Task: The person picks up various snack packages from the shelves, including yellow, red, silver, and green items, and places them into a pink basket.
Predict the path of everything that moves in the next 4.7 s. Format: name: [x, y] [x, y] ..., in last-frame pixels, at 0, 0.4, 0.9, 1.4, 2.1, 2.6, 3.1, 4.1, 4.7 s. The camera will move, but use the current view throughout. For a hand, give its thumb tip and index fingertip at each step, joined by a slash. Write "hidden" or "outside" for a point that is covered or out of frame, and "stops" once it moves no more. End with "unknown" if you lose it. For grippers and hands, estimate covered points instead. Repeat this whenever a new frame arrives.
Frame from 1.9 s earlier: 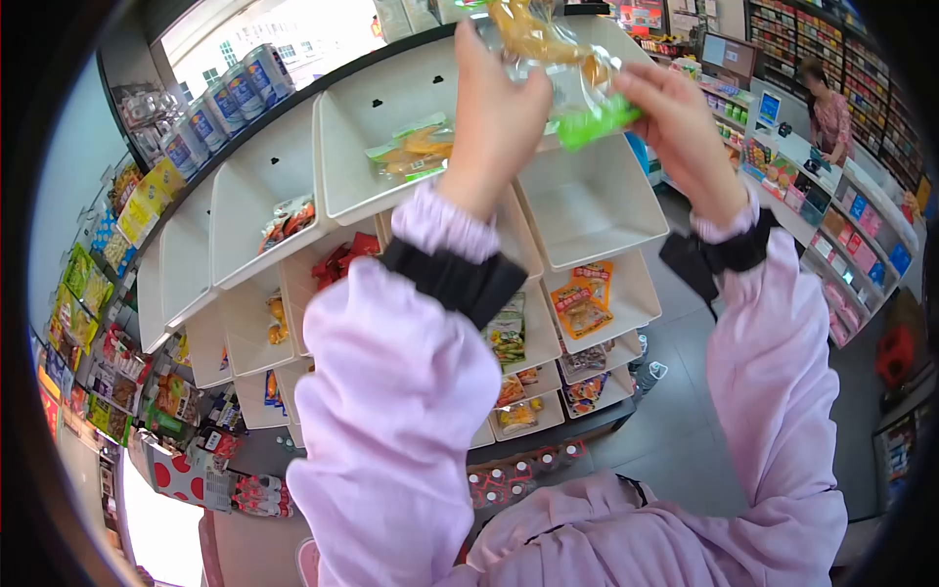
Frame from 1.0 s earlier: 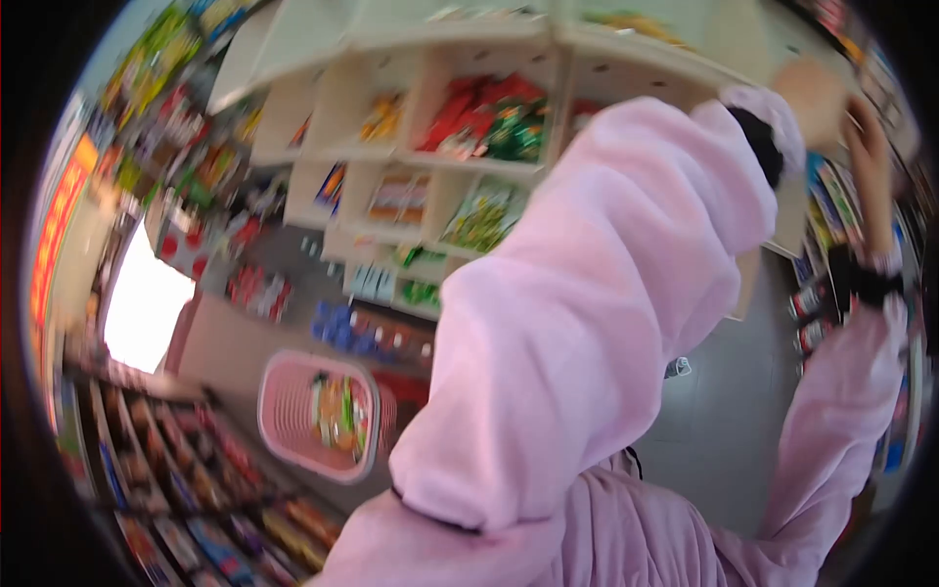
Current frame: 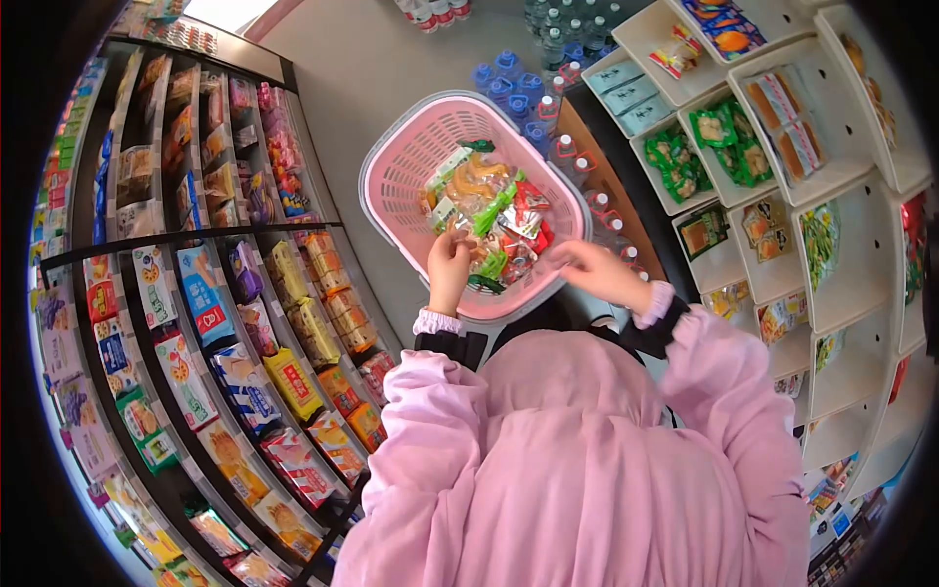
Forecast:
clear and green chicken foot packet: hidden [450, 223] [457, 224] [458, 221] [722, 223] hidden hidden hidden hidden
left hand: [461, 244]/[465, 233] [447, 245]/[449, 235] [447, 251]/[449, 242] [449, 255]/[450, 246] [675, 264]/[679, 239] unknown
right hand: [565, 271]/[555, 259] [494, 260]/[498, 254] [488, 250]/[494, 243] [463, 252]/[469, 249] [707, 313]/[718, 312] [879, 454]/[885, 444] unknown

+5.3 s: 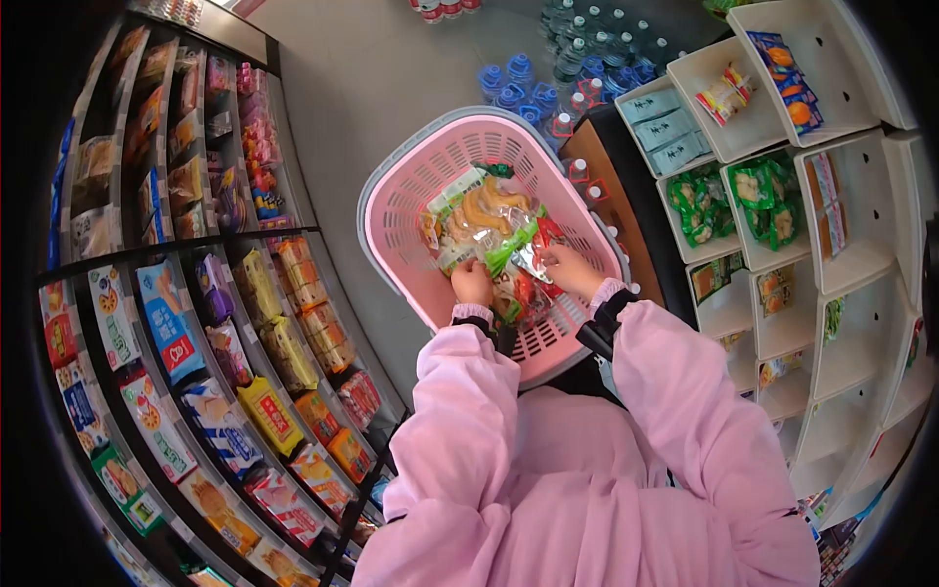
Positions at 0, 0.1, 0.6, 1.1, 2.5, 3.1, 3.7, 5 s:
clear and green chicken foot packet: [484, 214] [484, 214] [492, 214] [607, 293] hidden hidden hidden hidden
left hand: [477, 261]/[481, 259] [480, 254]/[482, 253] [484, 231]/[485, 229] [610, 386]/[605, 396] unknown
right hand: [545, 267]/[539, 255] [533, 258]/[530, 242] [531, 259]/[534, 246] [710, 370]/[667, 361] unknown

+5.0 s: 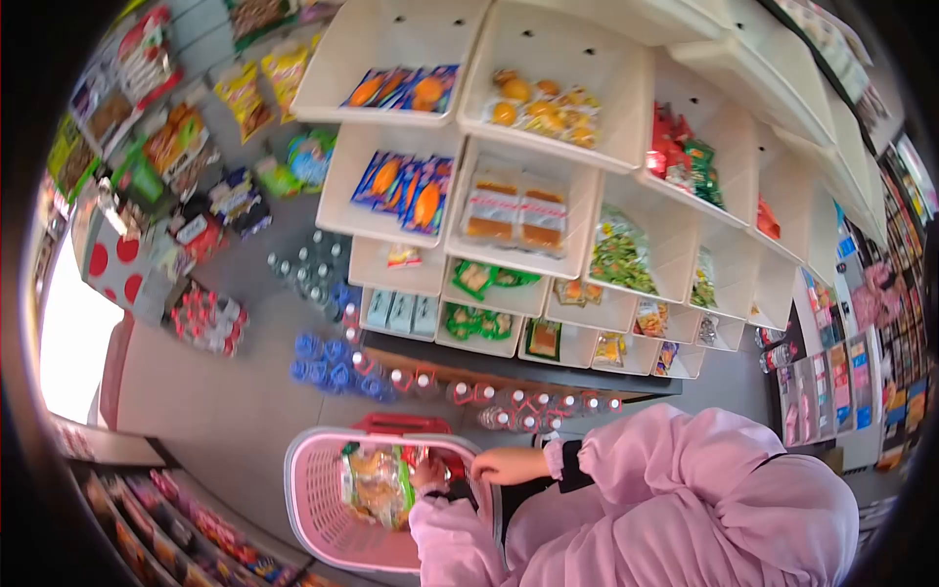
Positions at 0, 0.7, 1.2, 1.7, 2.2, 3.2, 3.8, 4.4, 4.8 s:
small red snack packet: [437, 470] [585, 349] [691, 131] [668, 160] hidden hidden [696, 163] stops
silver snack pouch with red picture: hidden hidden hidden hidden hidden [432, 490] [550, 395] [857, 73] hidden
left hand: [421, 453]/[422, 454] [599, 388]/[586, 368] [707, 156]/[705, 138] [685, 270]/[695, 253] [424, 499]/[420, 496] [434, 511]/[430, 503] [536, 480]/[531, 477] [819, 110]/[800, 99] unknown
right hand: [484, 478]/[477, 477] [650, 349]/[623, 330] [717, 145]/[708, 154] [706, 170]/[696, 144] [511, 430]/[497, 428] [492, 472]/[485, 471] [599, 427]/[578, 405] [849, 132]/[839, 101] outside

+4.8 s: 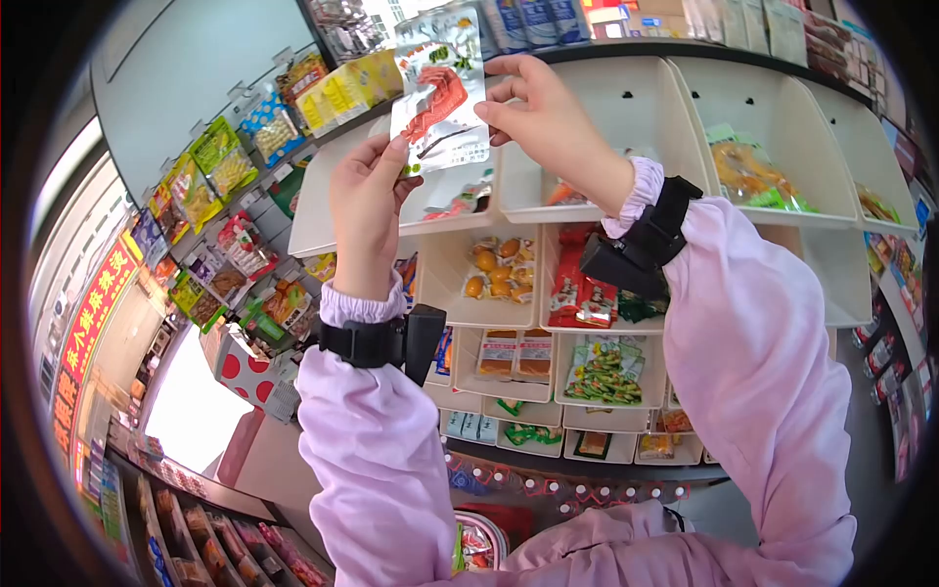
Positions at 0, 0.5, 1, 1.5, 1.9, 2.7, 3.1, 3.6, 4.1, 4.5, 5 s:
silver snack pouch with red picture: [440, 91] [420, 166] [411, 219] hidden hidden hidden hidden hidden hidden hidden hidden
white and orange snack pouch: hidden hidden hidden hidden hidden [471, 563] [441, 553] [466, 507] [573, 340] [626, 137] [660, 180]
left hand: [399, 136]/[408, 137] [406, 173]/[410, 174] [394, 205]/[395, 189] [386, 514]/[388, 509] [439, 573]/[442, 570] [471, 570]/[475, 566] [442, 570]/[448, 568] [482, 535]/[479, 530] [583, 406]/[575, 383] [596, 147]/[595, 137] [630, 158]/[621, 158]
right hand: [481, 109]/[489, 76] [460, 181]/[451, 178] [452, 246]/[437, 238] [481, 477]/[472, 474] [448, 540]/[443, 539] [479, 561]/[484, 555] [449, 553]/[452, 553] [498, 515]/[497, 514] [644, 397]/[633, 383] [667, 140]/[661, 110] [706, 199]/[684, 160]

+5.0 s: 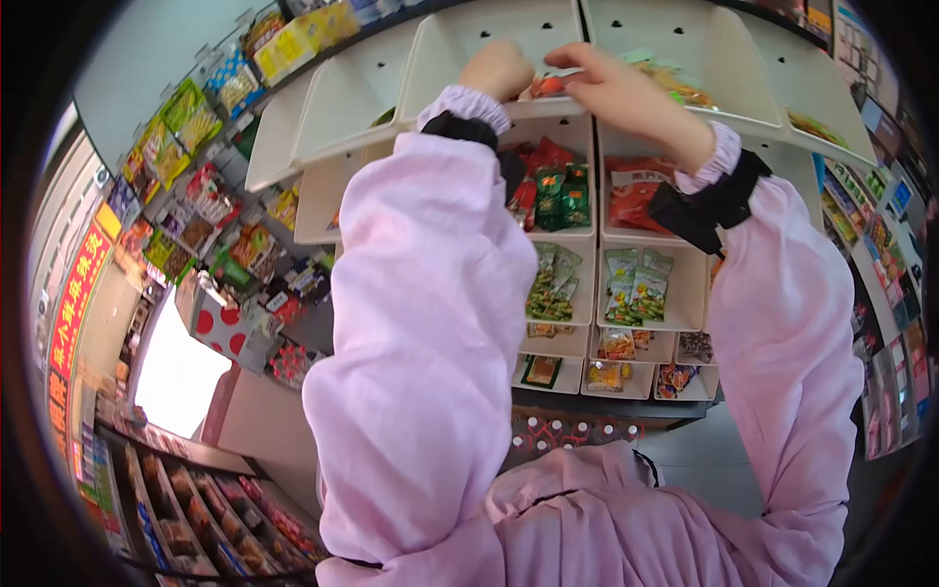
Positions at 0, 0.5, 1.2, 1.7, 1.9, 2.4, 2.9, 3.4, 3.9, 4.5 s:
white and orange snack pouch: [546, 85] hidden hidden hidden hidden hidden hidden [525, 84] stops
clear and green chicken foot packet: [398, 477] [398, 477] [398, 477] [399, 470] [393, 467] [380, 475] [406, 449] [480, 351] [669, 45] [718, 92]
left hand: [522, 71]/[518, 73] [427, 360]/[428, 345] [393, 502]/[396, 499] [409, 476]/[409, 477] [401, 466]/[402, 469] [377, 482]/[380, 479] [391, 469]/[391, 470] [468, 400]/[468, 390] [637, 71]/[607, 29] [705, 80]/[692, 74]
right hand: [570, 87]/[552, 59] [478, 365]/[465, 355] [393, 469]/[396, 469] [407, 466]/[410, 470] [413, 466]/[415, 468] [388, 469]/[399, 463] [417, 458]/[413, 453] [515, 391]/[506, 369] [709, 71]/[692, 34] [749, 99]/[734, 81]

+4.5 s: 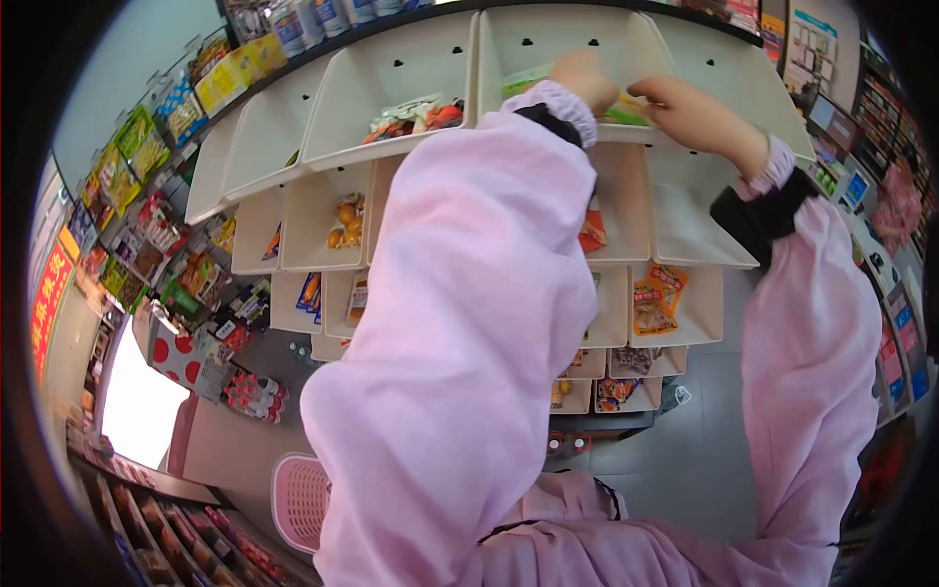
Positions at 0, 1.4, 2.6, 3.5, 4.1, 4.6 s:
clear and green chicken foot packet: [616, 103] hidden hidden hidden [580, 99] [580, 99]
clear and green chicken foot packet: hidden [317, 513] [335, 505] [345, 442] [459, 288] [704, 58]
left hand: [606, 91]/[594, 87] [344, 531]/[344, 527] [344, 507]/[347, 508] [353, 477]/[348, 476] [441, 371]/[435, 360] [664, 78]/[652, 55]
right hand: [650, 106]/[635, 88] [344, 507]/[337, 505] [350, 499]/[354, 496] [375, 446]/[373, 450] [521, 355]/[506, 339] [744, 100]/[727, 80]

